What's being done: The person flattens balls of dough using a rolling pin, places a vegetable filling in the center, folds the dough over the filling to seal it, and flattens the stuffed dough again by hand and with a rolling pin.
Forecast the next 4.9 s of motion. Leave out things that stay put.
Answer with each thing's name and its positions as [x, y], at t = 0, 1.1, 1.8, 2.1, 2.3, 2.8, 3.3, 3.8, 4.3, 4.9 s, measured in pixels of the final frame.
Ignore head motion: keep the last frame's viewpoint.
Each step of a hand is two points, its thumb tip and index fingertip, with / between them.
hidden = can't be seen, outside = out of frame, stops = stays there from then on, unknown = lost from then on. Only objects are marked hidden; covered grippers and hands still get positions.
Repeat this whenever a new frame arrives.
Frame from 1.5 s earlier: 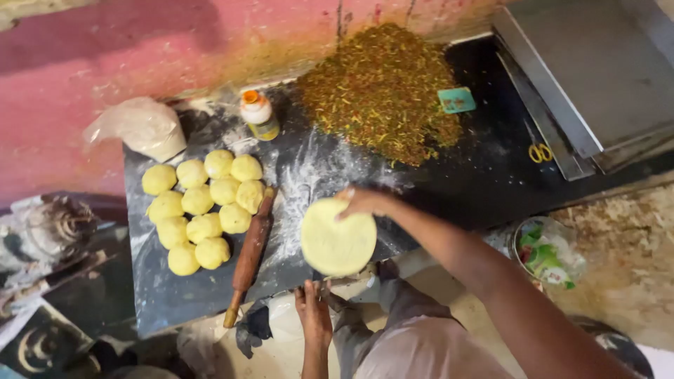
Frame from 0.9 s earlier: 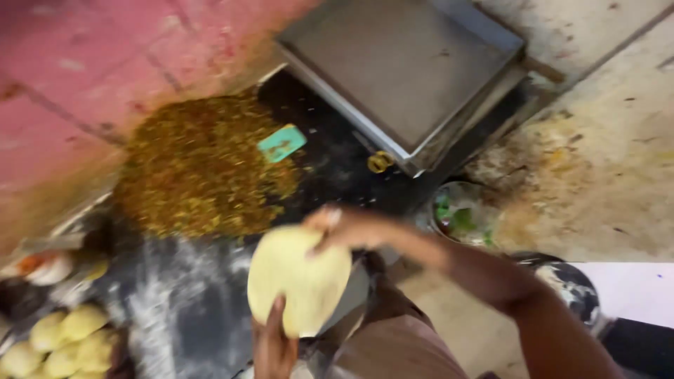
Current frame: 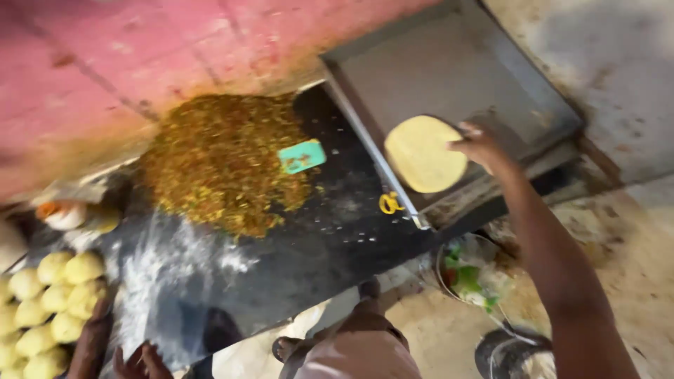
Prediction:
flat round stuffed dough: [425, 154] [386, 178] stops
piece of yellow dough: [66, 327] [87, 308] [154, 313] [154, 313] [159, 291] [195, 310] [181, 295] [167, 302] [121, 287] [158, 288]
wooden rolling pin: [91, 345] [94, 359] [100, 365] [100, 354] [95, 356] [124, 349] [174, 288] [158, 363] outside [166, 330]
left hand: [149, 333]/[115, 333] [115, 355]/[85, 353] [115, 364]/[86, 358] [109, 365]/[77, 361] [104, 368]/[72, 366] [125, 366]/[104, 357] [154, 280]/[148, 275] outside/[140, 362] outside [164, 346]/[151, 336]
right hand: [447, 146]/[457, 120] [127, 304]/[107, 296] [215, 345]/[217, 344] [231, 367]/[222, 344] [172, 300]/[162, 280] [183, 356]/[177, 316] [203, 247]/[201, 242] [169, 283]/[172, 262] [144, 296]/[132, 296] [187, 276]/[187, 265]

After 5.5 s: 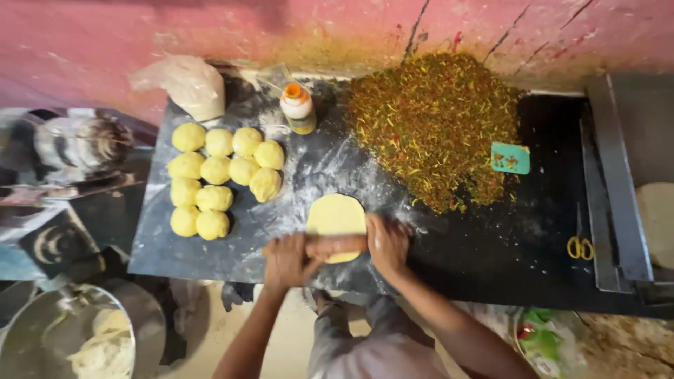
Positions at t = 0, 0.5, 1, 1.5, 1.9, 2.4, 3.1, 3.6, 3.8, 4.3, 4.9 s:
piece of yellow dough: [336, 226] [350, 261] [357, 228] [360, 246] [329, 249] [341, 248] [337, 226] [337, 226] [337, 226] [337, 226] [279, 257]
wooden rolling pin: [332, 244] [287, 261] [312, 233] [356, 222] [276, 284] [275, 254] [335, 200] [335, 237] [312, 199] [278, 248] [274, 243]
left hand: [324, 257]/[304, 239] [285, 281]/[265, 281] [307, 247]/[287, 245] [338, 203]/[320, 190] [276, 300]/[255, 294] [274, 276]/[253, 282] [313, 188]/[291, 178] [312, 244]/[291, 238] [273, 181]/[252, 180] [277, 272]/[253, 265] [253, 260]/[259, 241]
right hand: [368, 223]/[370, 217] [353, 239]/[358, 229] [373, 238]/[373, 222] [390, 190]/[387, 184] [346, 223]/[357, 202] [362, 242]/[371, 226] [362, 163]/[358, 157] [363, 208]/[361, 201] [333, 151]/[328, 147] [347, 189]/[352, 172] [244, 232]/[235, 217]

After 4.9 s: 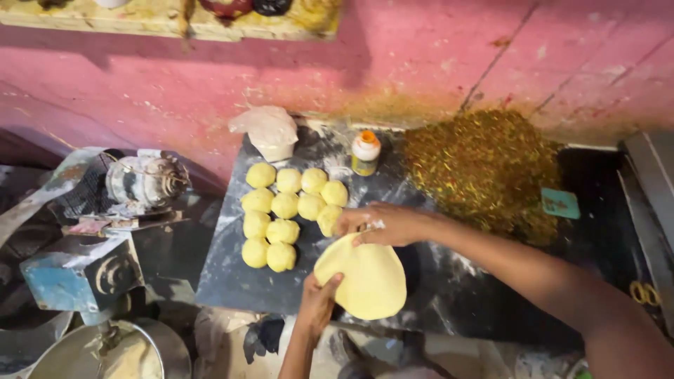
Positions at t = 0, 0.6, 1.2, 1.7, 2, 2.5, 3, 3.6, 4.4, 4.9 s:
piece of yellow dough: [361, 275] [179, 315] [264, 284] [332, 260] [415, 223] [405, 237] stops
handful of vegetable filling: hidden hidden hidden hidden hidden hidden hidden [519, 190] [546, 203] [438, 220]
left hand: [340, 274]/[340, 259] [185, 302]/[178, 291] unknown
right hand: [352, 242]/[340, 229] [271, 118]/[265, 120] [293, 131]/[290, 126] [454, 256]/[454, 248] [427, 224]/[427, 201] [418, 277]/[409, 247] [469, 200]/[470, 184] [496, 210]/[520, 178] [539, 191]/[535, 188] [414, 232]/[414, 219]

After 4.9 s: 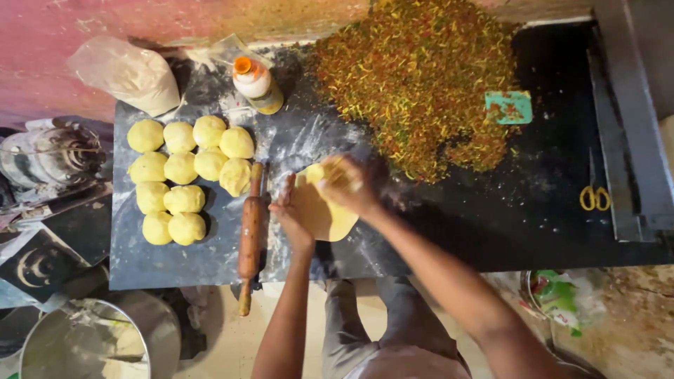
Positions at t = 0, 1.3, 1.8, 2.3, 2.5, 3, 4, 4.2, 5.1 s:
handful of vegetable filling: [337, 175] [310, 200] [329, 191] [322, 195] [322, 197] [323, 204] [330, 212] stops
left hand: [272, 206]/[289, 178] [407, 50]/[412, 39] [294, 201]/[287, 200] [297, 197]/[292, 196] [296, 194]/[296, 194] [300, 189]/[300, 189] [323, 192]/[317, 191] [320, 191]/[314, 190] [316, 192]/[314, 187]
right hand: [327, 185]/[326, 168] [443, 41]/[440, 13] [357, 171]/[360, 165] [349, 176]/[346, 170] [352, 172]/[350, 167] [350, 184]/[347, 176] [322, 176]/[308, 161] [322, 169]/[327, 173] [322, 162]/[312, 164]

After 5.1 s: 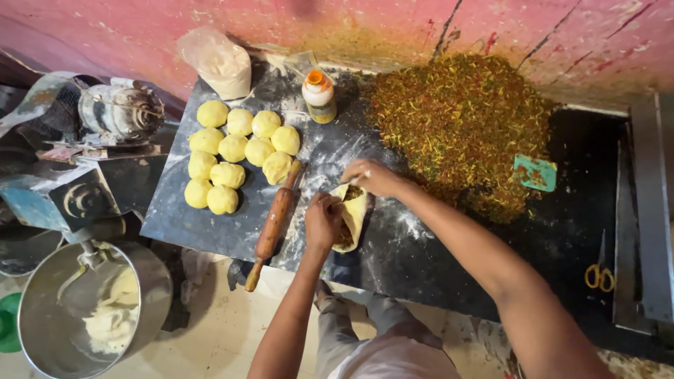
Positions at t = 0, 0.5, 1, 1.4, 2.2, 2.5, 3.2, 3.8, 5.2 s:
piece of yellow dough: [349, 217] [343, 222] [343, 217] [343, 220] [343, 219] [339, 221] [336, 232] [344, 231] [343, 232]
left hand: [338, 205]/[337, 200] [337, 203]/[340, 193] [338, 200]/[339, 190] [339, 204]/[340, 193] [340, 195]/[343, 183] [330, 197]/[338, 175] [332, 244]/[320, 222] [331, 237]/[329, 210] [334, 230]/[338, 218]
right hand: [350, 182]/[341, 181] [364, 200]/[344, 195] [360, 198]/[351, 180] [356, 201]/[344, 193] [334, 207]/[342, 193] [341, 199]/[341, 192] [334, 224]/[324, 222] [347, 207]/[339, 201] [361, 238]/[359, 226]

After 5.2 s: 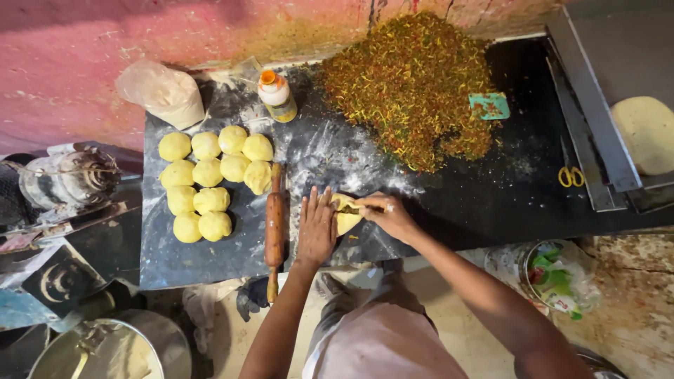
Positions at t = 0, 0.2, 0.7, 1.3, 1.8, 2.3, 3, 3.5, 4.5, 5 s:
piece of yellow dough: [343, 214] [342, 212] [338, 210] [338, 211] [327, 211] [327, 213] [334, 214] [278, 234] hidden hidden
left hand: [335, 215]/[334, 202] [335, 213]/[334, 200] [332, 211]/[334, 194] [333, 212]/[318, 185] [307, 221]/[285, 201] [288, 216]/[269, 196] [276, 220]/[281, 198] [255, 233]/[270, 209] unknown
right hand: [362, 213]/[356, 203] [353, 218]/[349, 199] [342, 215]/[339, 203] [339, 209]/[334, 201] [326, 215]/[326, 204] [323, 210]/[324, 205] [341, 190]/[343, 192] [348, 230]/[339, 208] [156, 93]/[153, 91] [160, 86]/[158, 86]

